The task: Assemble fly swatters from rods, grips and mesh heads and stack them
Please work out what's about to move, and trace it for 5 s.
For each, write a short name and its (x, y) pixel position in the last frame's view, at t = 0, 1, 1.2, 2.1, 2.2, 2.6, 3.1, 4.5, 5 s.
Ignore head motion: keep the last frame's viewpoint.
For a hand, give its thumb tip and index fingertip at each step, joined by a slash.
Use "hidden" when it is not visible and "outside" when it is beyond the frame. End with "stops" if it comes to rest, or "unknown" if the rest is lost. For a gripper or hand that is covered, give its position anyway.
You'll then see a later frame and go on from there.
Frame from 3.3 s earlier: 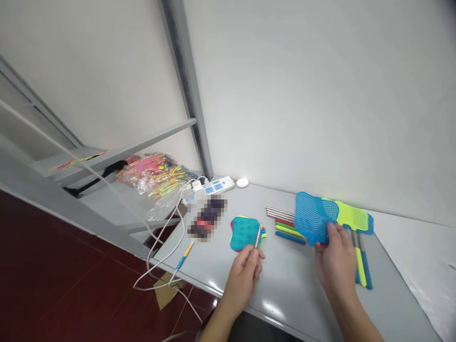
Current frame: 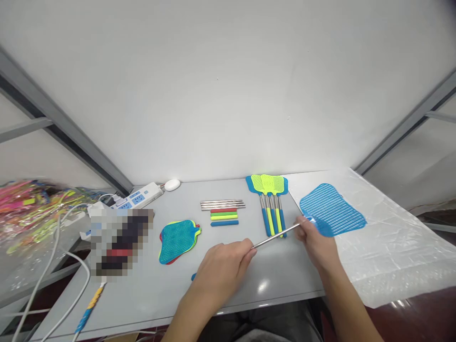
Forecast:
blue mesh swatter head: (332, 210) (408, 208) (431, 202) hidden hidden hidden hidden (356, 203) (332, 206)
telescopic metal rod with blue grip: (253, 247) (258, 231) (291, 230) (286, 242) (285, 243) (296, 232) (306, 222) (240, 242) (227, 241)
left hand: (252, 249)/(245, 264) (200, 245)/(196, 245) (216, 246)/(210, 250) (143, 260)/(157, 269) (145, 258)/(160, 264) (172, 250)/(186, 256) (207, 252)/(206, 265) (145, 260)/(142, 275) (147, 251)/(149, 271)

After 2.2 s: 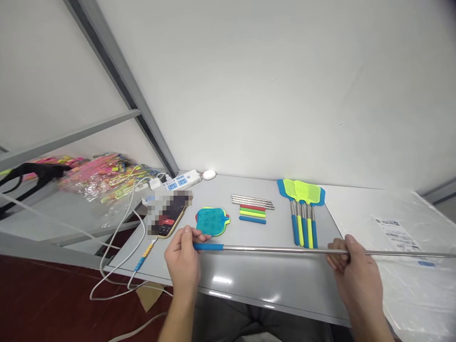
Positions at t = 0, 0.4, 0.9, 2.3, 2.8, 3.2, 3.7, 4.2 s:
blue mesh swatter head: hidden hidden hidden (430, 230) (393, 226) (340, 221) (286, 182) (312, 182)
telescopic metal rod with blue grip: (321, 251) (337, 243) (350, 236) (269, 238) (259, 233) (271, 240) (286, 248) (301, 239)
left hand: (190, 228)/(199, 236) (212, 227)/(221, 235) (238, 238)/(235, 249) (187, 230)/(183, 241) (191, 222)/(190, 239) (253, 233)/(251, 249) (288, 245)/(294, 259) (308, 235)/(298, 248)
right hand: (344, 235)/(350, 260) (306, 228)/(312, 251) (307, 225)/(311, 246) (400, 228)/(373, 213) (363, 224)/(343, 212) (311, 222)/(294, 215) (289, 218)/(274, 215) (307, 216)/(293, 215)

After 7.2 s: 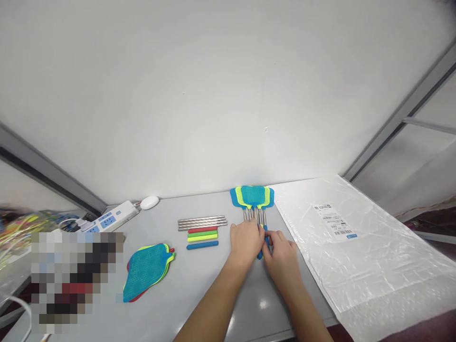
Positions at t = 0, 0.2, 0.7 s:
left hand: (258, 225)/(256, 231) (259, 225)/(256, 230) (227, 235)/(224, 243)

